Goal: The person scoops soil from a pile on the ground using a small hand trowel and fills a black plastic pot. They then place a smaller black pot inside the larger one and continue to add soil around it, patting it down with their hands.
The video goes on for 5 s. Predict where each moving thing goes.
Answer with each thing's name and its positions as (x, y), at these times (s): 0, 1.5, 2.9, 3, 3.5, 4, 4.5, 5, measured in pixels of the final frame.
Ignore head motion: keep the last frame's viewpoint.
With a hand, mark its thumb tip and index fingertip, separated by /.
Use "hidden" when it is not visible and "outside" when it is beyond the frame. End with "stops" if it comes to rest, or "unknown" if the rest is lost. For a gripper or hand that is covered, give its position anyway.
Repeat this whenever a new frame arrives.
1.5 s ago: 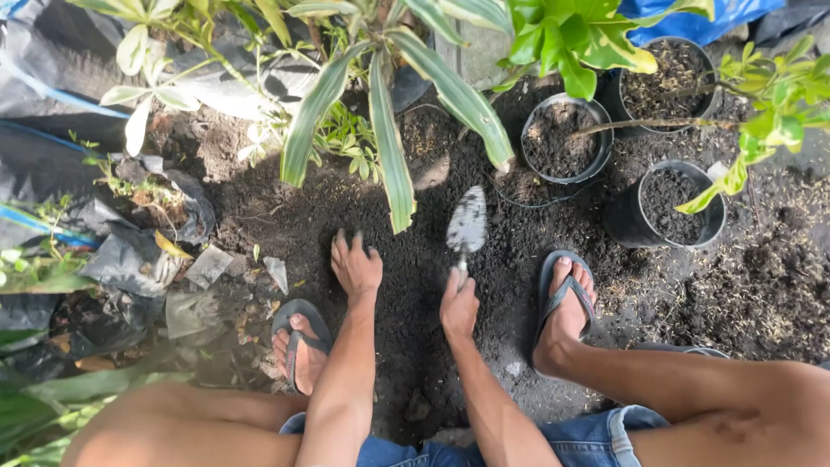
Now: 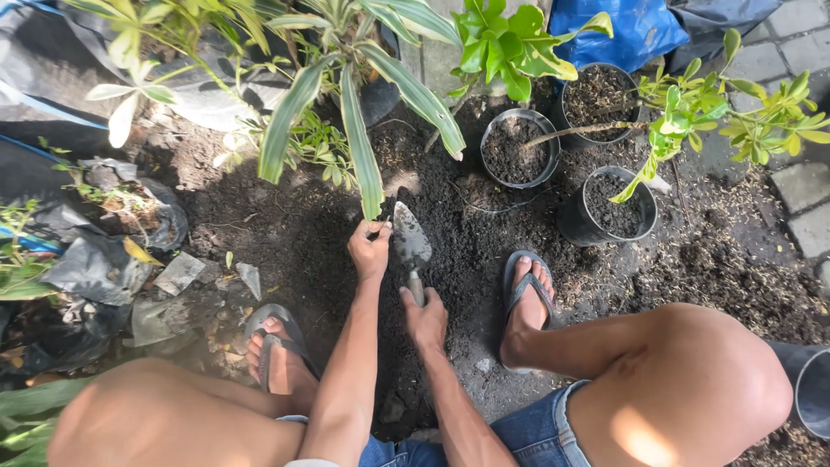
small metal hand trowel: (411, 252) (422, 258) (442, 256) (442, 256) (442, 256) (445, 261) (444, 256) (607, 275)
black plastic pot filled with dark soil: (612, 206) (612, 206) (612, 206) (623, 204) (528, 222) (345, 284) (277, 301) (336, 283)
left hand: (387, 225)/(383, 224) (291, 275)/(289, 267) (582, 216)/(567, 199) (604, 213)/(581, 189) (495, 241)/(479, 224) (311, 304)/(328, 289) (254, 342)/(270, 324) (297, 311)/(312, 289)
right hand: (403, 289)/(417, 293) (412, 288)/(418, 290) (621, 227)/(630, 233) (626, 232)/(634, 238) (560, 250)/(559, 232) (462, 262)/(460, 275) (461, 292)/(475, 283) (562, 264)/(586, 278)

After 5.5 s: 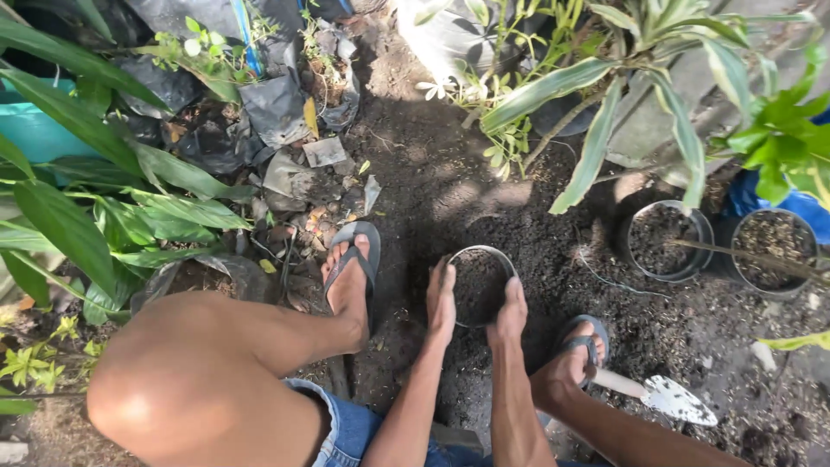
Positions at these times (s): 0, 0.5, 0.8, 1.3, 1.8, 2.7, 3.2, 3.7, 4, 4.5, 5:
black plastic pot filled with dark soil: (477, 287) (511, 190) (464, 198) (470, 238) (505, 238) (481, 227) (512, 211) (652, 194) (527, 224) (543, 222) (734, 200)
left hand: (449, 265)/(445, 256) (451, 165)/(445, 162) (397, 188)/(388, 190) (441, 219)/(439, 214) (493, 203)/(479, 207) (438, 199)/(428, 206) (493, 191)/(484, 196) (613, 150)/(601, 144) (496, 216)/(463, 216) (516, 211)/(514, 215) (663, 160)/(669, 126)
right hand: (513, 272)/(515, 267) (567, 174)/(568, 156) (499, 196)/(503, 191) (495, 235)/(499, 243) (533, 251)/(536, 244) (509, 269)/(486, 279) (542, 225)/(534, 221) (705, 214)/(689, 206) (559, 266)/(559, 280) (568, 236)/(568, 236) (775, 248)/(758, 236)

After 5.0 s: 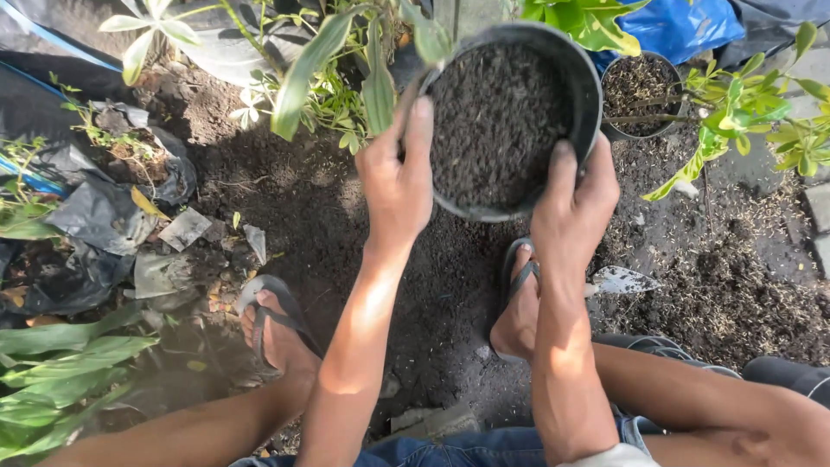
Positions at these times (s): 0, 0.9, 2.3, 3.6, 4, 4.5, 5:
black plastic pot filled with dark soil: (507, 122) (454, 202) (414, 220) (375, 254) (322, 190) (337, 240) (332, 239)
left hand: (421, 119)/(419, 75) (426, 193)/(417, 195) (376, 212)/(380, 218) (338, 251)/(341, 254) (261, 192)/(265, 178) (285, 241)/(291, 243) (296, 244)/(304, 256)
right hand: (569, 146)/(557, 137) (486, 206)/(487, 204) (444, 214)/(460, 209) (409, 238)/(419, 234) (364, 177)/(360, 174) (380, 234)/(381, 228) (369, 233)/(367, 231)

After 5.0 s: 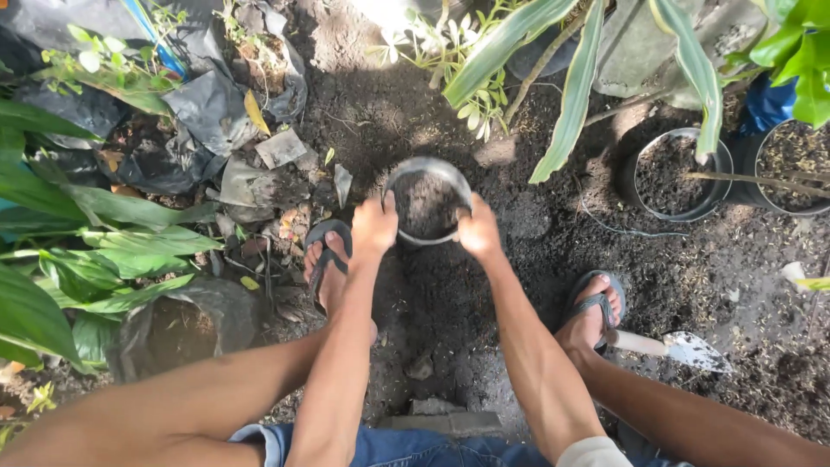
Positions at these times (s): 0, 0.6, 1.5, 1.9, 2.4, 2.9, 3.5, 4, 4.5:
black plastic pot filled with dark soil: (427, 201) (502, 119) (444, 182) (457, 207) (461, 120) (425, 190) (459, 124) (455, 217) (446, 239)
left hand: (392, 194)/(390, 208) (371, 106)/(409, 115) (449, 189)/(410, 153) (420, 207)/(413, 196) (388, 94)/(404, 118) (392, 173)/(386, 177) (428, 84)/(403, 89) (424, 186)/(422, 179) (418, 213)/(412, 213)
right hand: (463, 208)/(459, 204) (576, 156)/(569, 134) (428, 206)/(433, 192) (482, 197)/(486, 195) (511, 129)/(501, 120) (448, 198)/(469, 189) (504, 135)/(503, 122) (490, 224)/(502, 208) (480, 240)/(493, 228)

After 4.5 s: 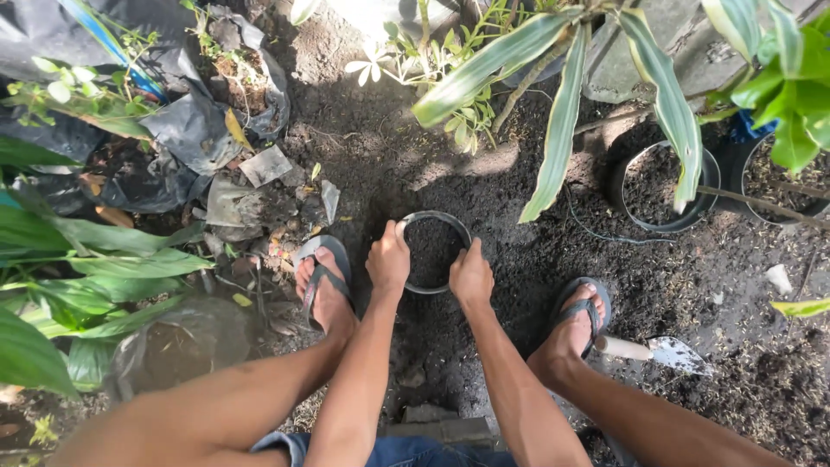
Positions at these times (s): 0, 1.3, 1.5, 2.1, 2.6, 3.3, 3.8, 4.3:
black plastic pot filled with dark soil: (432, 252) (439, 276) (444, 274) (489, 263) (453, 280) (567, 237) (509, 284) (496, 283)
left hand: (403, 227)/(398, 226) (399, 270)/(394, 249) (403, 265)/(399, 259) (431, 257)/(427, 244) (421, 268)/(415, 267) (528, 206)/(520, 206) (492, 251)/(487, 255) (476, 251)/(469, 259)
right hand: (466, 253)/(479, 240) (470, 286)/(480, 267) (482, 283)/(485, 266) (536, 288)/(538, 261) (484, 292)/(497, 285) (601, 261)/(601, 256) (522, 310)/(552, 300) (518, 301)/(536, 300)

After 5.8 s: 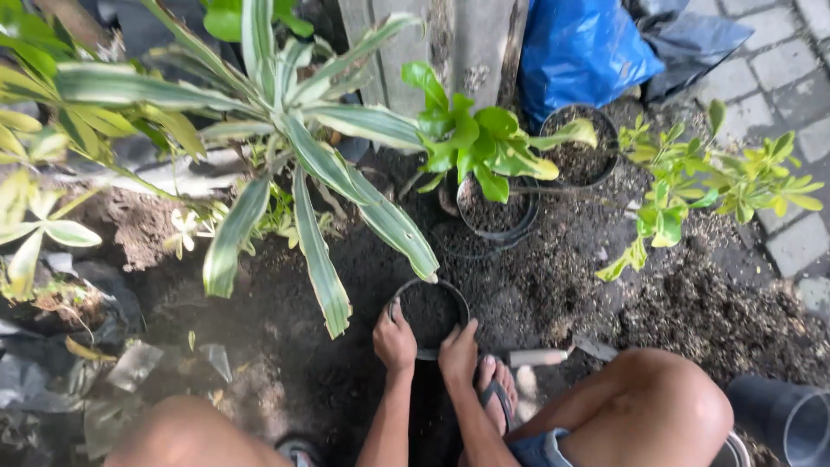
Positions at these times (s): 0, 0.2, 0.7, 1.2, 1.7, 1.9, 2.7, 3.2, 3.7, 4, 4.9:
black plastic pot filled with dark soil: (429, 317) (428, 318) (467, 250) (429, 298) (423, 289) (410, 274) (379, 294) (367, 296) (263, 429) (318, 323) (224, 320)
left hand: (395, 305)/(395, 301) (394, 303)/(395, 302) (404, 237)/(412, 232) (391, 279)/(395, 278) (385, 272)/(391, 280) (364, 276)/(361, 265) (332, 286)/(341, 290) (327, 295)/(327, 291) outside/(93, 407) (257, 342)/(267, 325) (143, 371)/(134, 326)
right hand: (457, 328)/(469, 323) (457, 329)/(471, 322) (502, 271)/(510, 252) (446, 314)/(462, 310) (449, 305)/(455, 296) (448, 292)/(449, 280) (410, 295)/(421, 282) (403, 298)/(400, 296) (373, 401)/(365, 379) (359, 331)/(367, 302) (319, 324)/(287, 299)

